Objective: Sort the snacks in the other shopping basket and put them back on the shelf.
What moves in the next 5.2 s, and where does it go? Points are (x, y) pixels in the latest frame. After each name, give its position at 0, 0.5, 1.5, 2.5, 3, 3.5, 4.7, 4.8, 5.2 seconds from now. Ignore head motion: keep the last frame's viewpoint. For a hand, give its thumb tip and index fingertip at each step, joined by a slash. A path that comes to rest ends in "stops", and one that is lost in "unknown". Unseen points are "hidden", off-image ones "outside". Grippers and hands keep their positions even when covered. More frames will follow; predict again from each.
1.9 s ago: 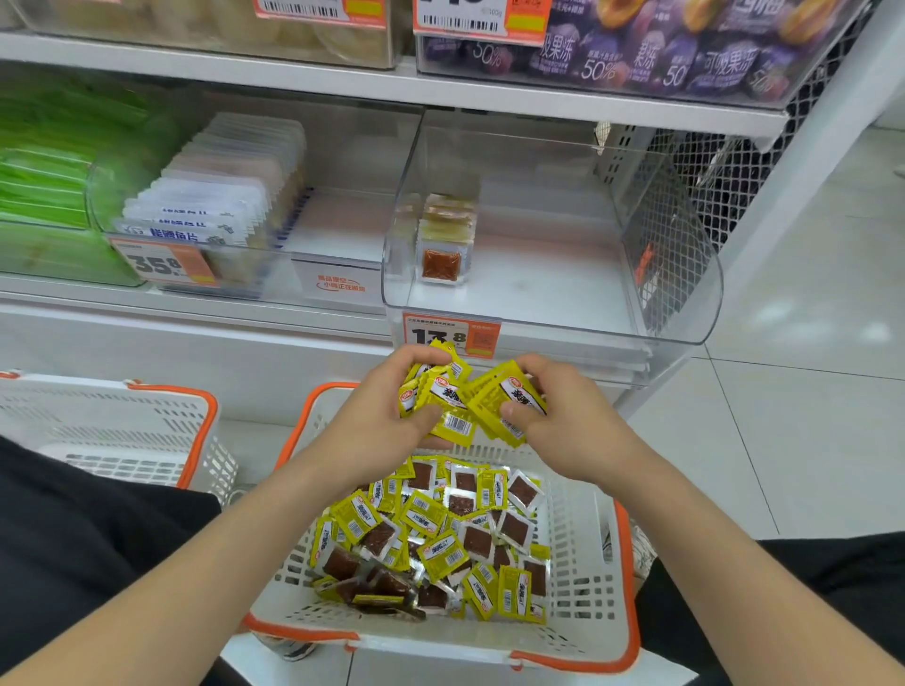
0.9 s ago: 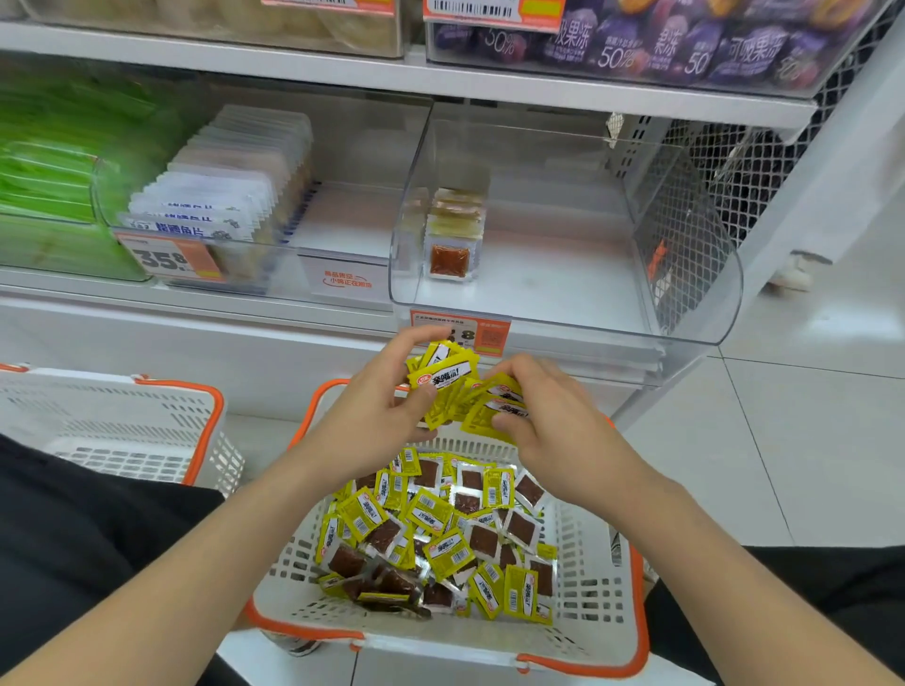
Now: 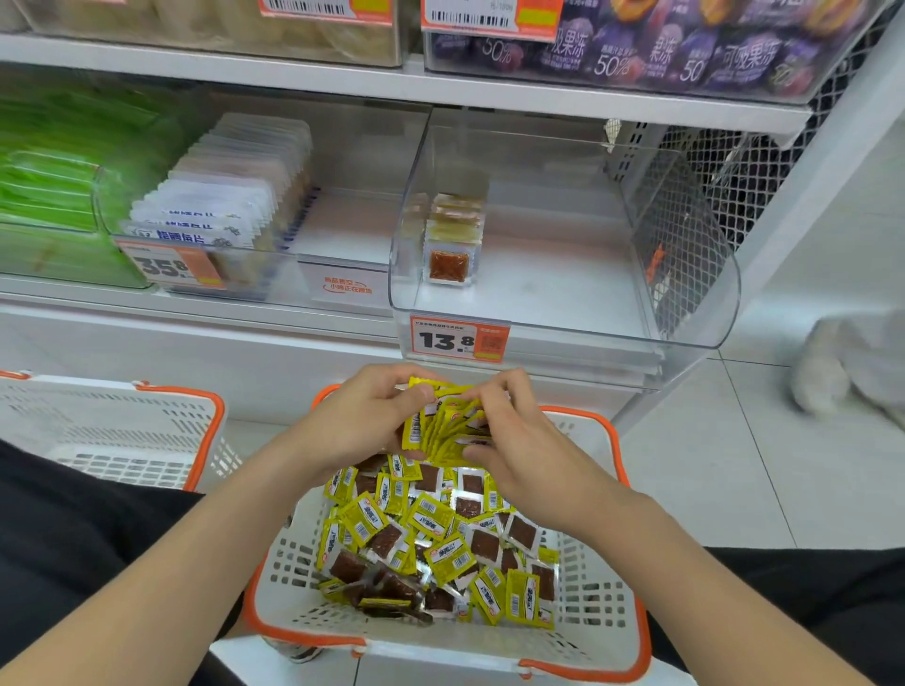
bunch of yellow snack packets: (444, 420) (464, 403) (451, 378) (454, 272) (444, 279) (445, 286) stops
left hand: (432, 386)/(454, 385) (406, 369)/(435, 363) (446, 388)/(467, 349) (418, 287)/(392, 249) (402, 292)/(396, 279) (374, 311)/(389, 328) (418, 482)/(415, 459) (412, 483)/(415, 464) (429, 510)/(415, 468)
right hand: (468, 444)/(462, 399) (472, 411)/(470, 394) (497, 435)/(469, 322) (442, 283)/(465, 275) (423, 305)/(447, 281) (459, 283)/(492, 269) (497, 509)/(499, 469) (491, 504)/(494, 477) (457, 485)/(458, 495)

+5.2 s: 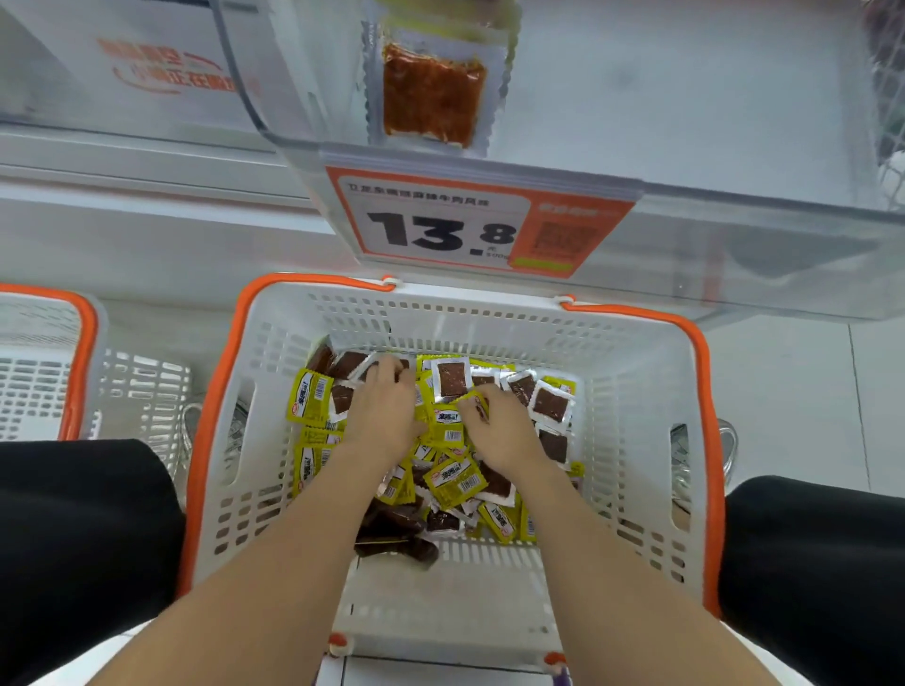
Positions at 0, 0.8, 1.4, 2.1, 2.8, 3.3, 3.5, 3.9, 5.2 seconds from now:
bunch of yellow snack packets: hidden (448, 450) (490, 425) (440, 423) (453, 371) (468, 450) (461, 457) (489, 408) (522, 365)
left hand: (428, 424)/(408, 372) (373, 434)/(385, 403) (424, 410)/(423, 377) (409, 427)/(410, 382) (371, 413)/(393, 346) (417, 487)/(410, 431) (412, 519)/(394, 453) (424, 442)/(438, 425) (395, 383)/(404, 346)
right hand: (463, 397)/(465, 405) (459, 463)/(461, 454) (500, 443)/(497, 437) (460, 448)/(468, 409) (503, 388)/(497, 364) (513, 494)/(461, 457) (510, 478)/(451, 427) (509, 433)/(490, 380) (550, 396)/(549, 343)

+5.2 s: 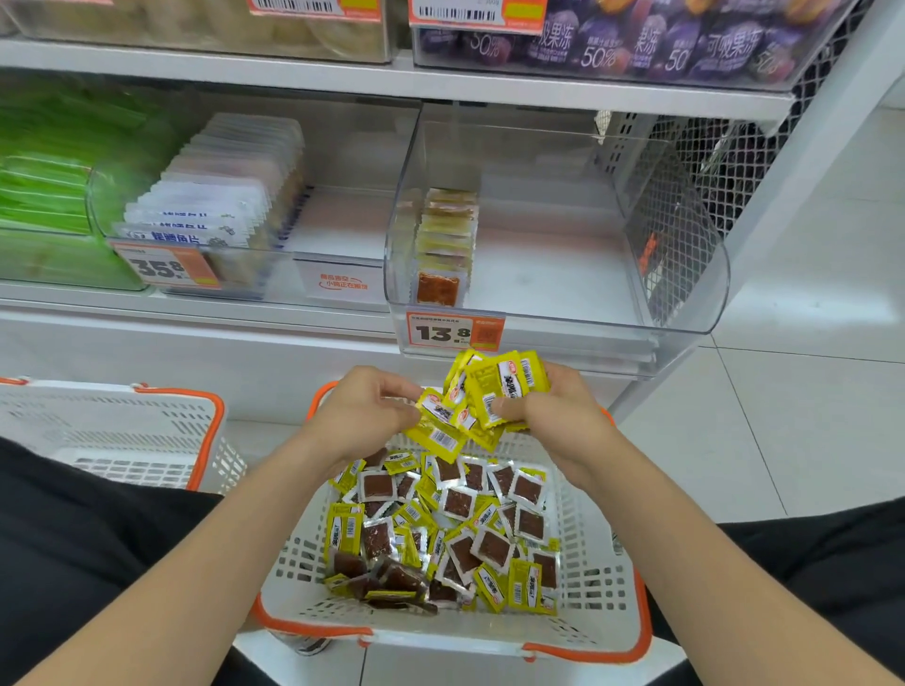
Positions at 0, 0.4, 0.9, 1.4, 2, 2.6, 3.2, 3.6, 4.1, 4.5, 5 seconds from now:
bunch of yellow snack packets: (481, 399) (492, 396) (478, 411) (475, 403) (465, 406) (478, 413) (464, 405) (454, 413) (467, 422) (454, 403) (454, 428)
left hand: (418, 416)/(423, 396) (395, 393)/(396, 406) (435, 421)/(432, 377) (446, 398)/(455, 370) (429, 364)/(444, 355) (472, 422)/(489, 385) (445, 397)/(452, 360) (436, 421)/(442, 375) (467, 416)/(473, 379) (432, 366)/(439, 352) (409, 360)/(436, 383)
right hand: (493, 408)/(490, 384) (490, 414)/(491, 399) (484, 429)/(483, 413) (485, 405)/(482, 384) (480, 417)/(480, 391) (476, 452)/(487, 425) (473, 412)/(493, 405) (519, 413)/(515, 374) (489, 437)/(463, 383) (485, 424)/(496, 415) (446, 446)/(458, 382)

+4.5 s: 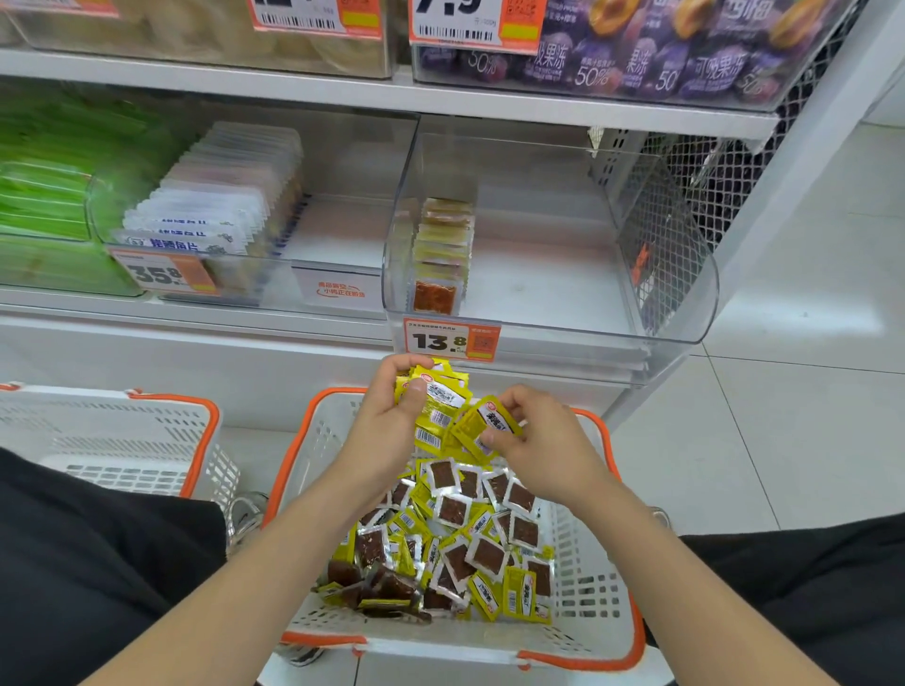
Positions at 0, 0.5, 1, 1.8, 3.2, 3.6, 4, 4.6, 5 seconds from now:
bunch of yellow snack packets: (450, 410) (451, 435) (448, 398) (451, 379) (437, 289) stops
left hand: (429, 373)/(435, 360) (406, 368)/(433, 390) (401, 350)/(452, 372) (459, 386)/(439, 328) (396, 296)/(377, 313) (389, 293)/(387, 324) (424, 449)/(422, 464) (396, 544)/(410, 533) (394, 557)/(413, 550)
right hand: (481, 431)/(491, 422) (442, 453)/(454, 389) (439, 438)/(442, 393) (496, 443)/(447, 350) (421, 330)/(446, 295) (435, 310)/(469, 293) (451, 317)/(441, 320) (513, 540)/(511, 540) (482, 612)/(491, 536)

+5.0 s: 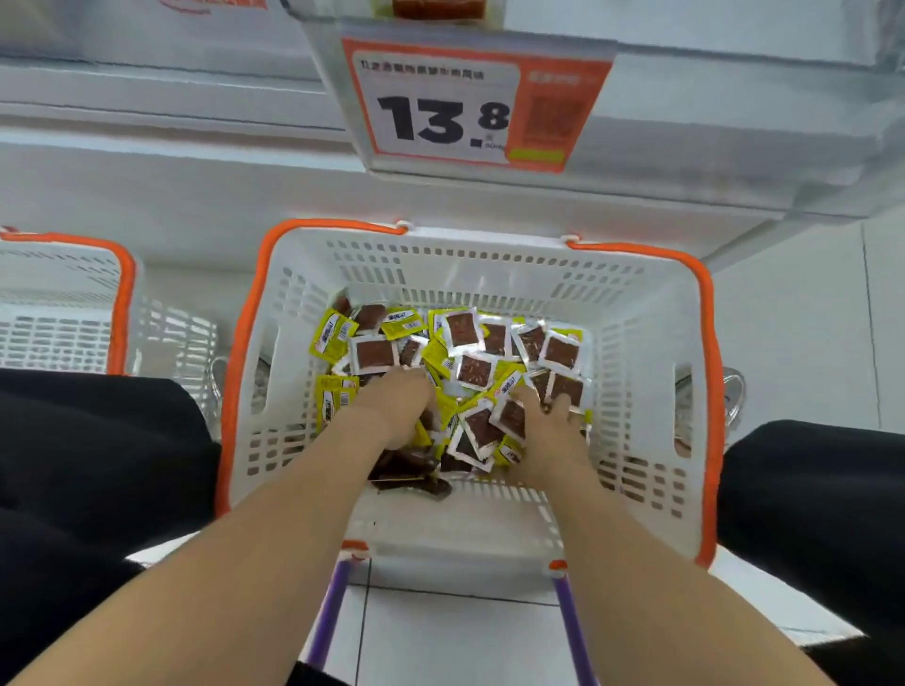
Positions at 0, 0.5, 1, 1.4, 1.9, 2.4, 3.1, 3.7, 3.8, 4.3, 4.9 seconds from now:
bunch of yellow snack packets: hidden (434, 383) (424, 359) (449, 351) (451, 339) (457, 342) (460, 349) (452, 321) (445, 330) (451, 347) (452, 330)
left hand: (405, 426)/(427, 417) (432, 375)/(427, 378) (414, 347)/(398, 330) (437, 314)/(447, 329) (392, 341)/(418, 311) (435, 334)/(445, 292) (452, 369)/(462, 332) (452, 324)/(433, 310) (441, 333)/(426, 305) (441, 356)/(450, 301) (440, 347)/(440, 330)
right hand: (506, 479)/(520, 400) (518, 412)/(514, 402) (483, 366)/(511, 382) (451, 364)/(458, 338) (468, 348)/(479, 326) (468, 347)/(486, 340) (465, 351)/(485, 335) (464, 320)/(469, 317) (472, 311)/(472, 313) (467, 323)/(466, 318) (497, 355)/(464, 335)

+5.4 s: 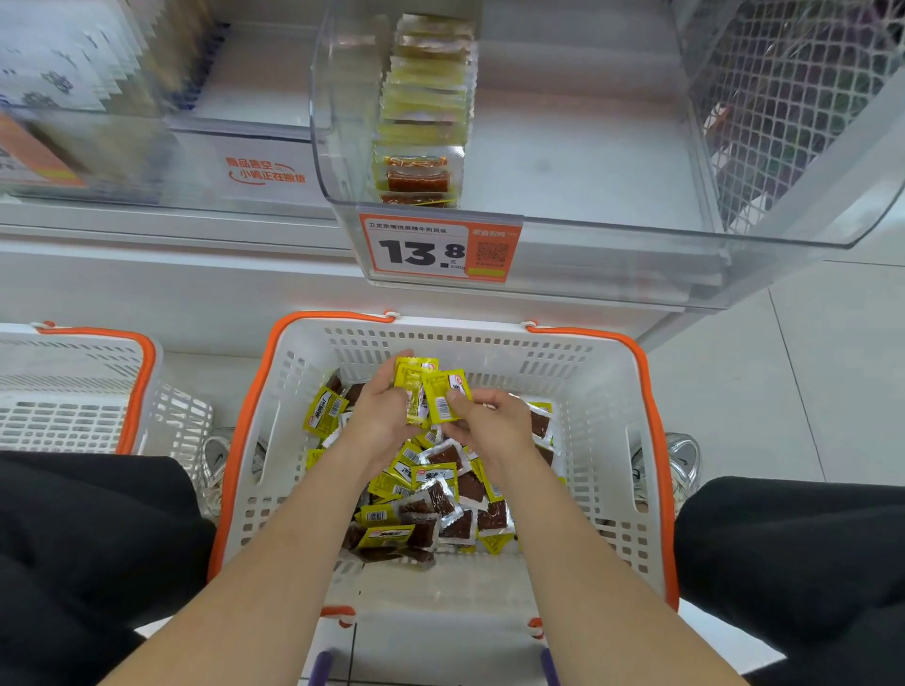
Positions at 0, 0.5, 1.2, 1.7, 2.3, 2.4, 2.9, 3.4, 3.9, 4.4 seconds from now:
bunch of yellow snack packets: (430, 390) (429, 412) (413, 430) (420, 427) (394, 416) (383, 419) (393, 424) (381, 375) (345, 353) (422, 323)
left hand: (406, 400)/(420, 358) (435, 396)/(436, 387) (413, 419)/(391, 404) (425, 410)/(435, 401) (401, 412)/(399, 395) (388, 414)/(385, 397) (398, 414)/(403, 394) (391, 350)/(404, 326) (364, 351)/(406, 312) (393, 320)/(427, 256)
right hand: (448, 395)/(458, 399) (436, 417)/(433, 389) (504, 470)/(496, 423) (504, 470)/(485, 449) (431, 450)/(426, 426) (443, 479)/(433, 445) (440, 402)/(448, 388) (421, 419)/(398, 391) (422, 383)/(385, 381) (515, 256)/(493, 221)

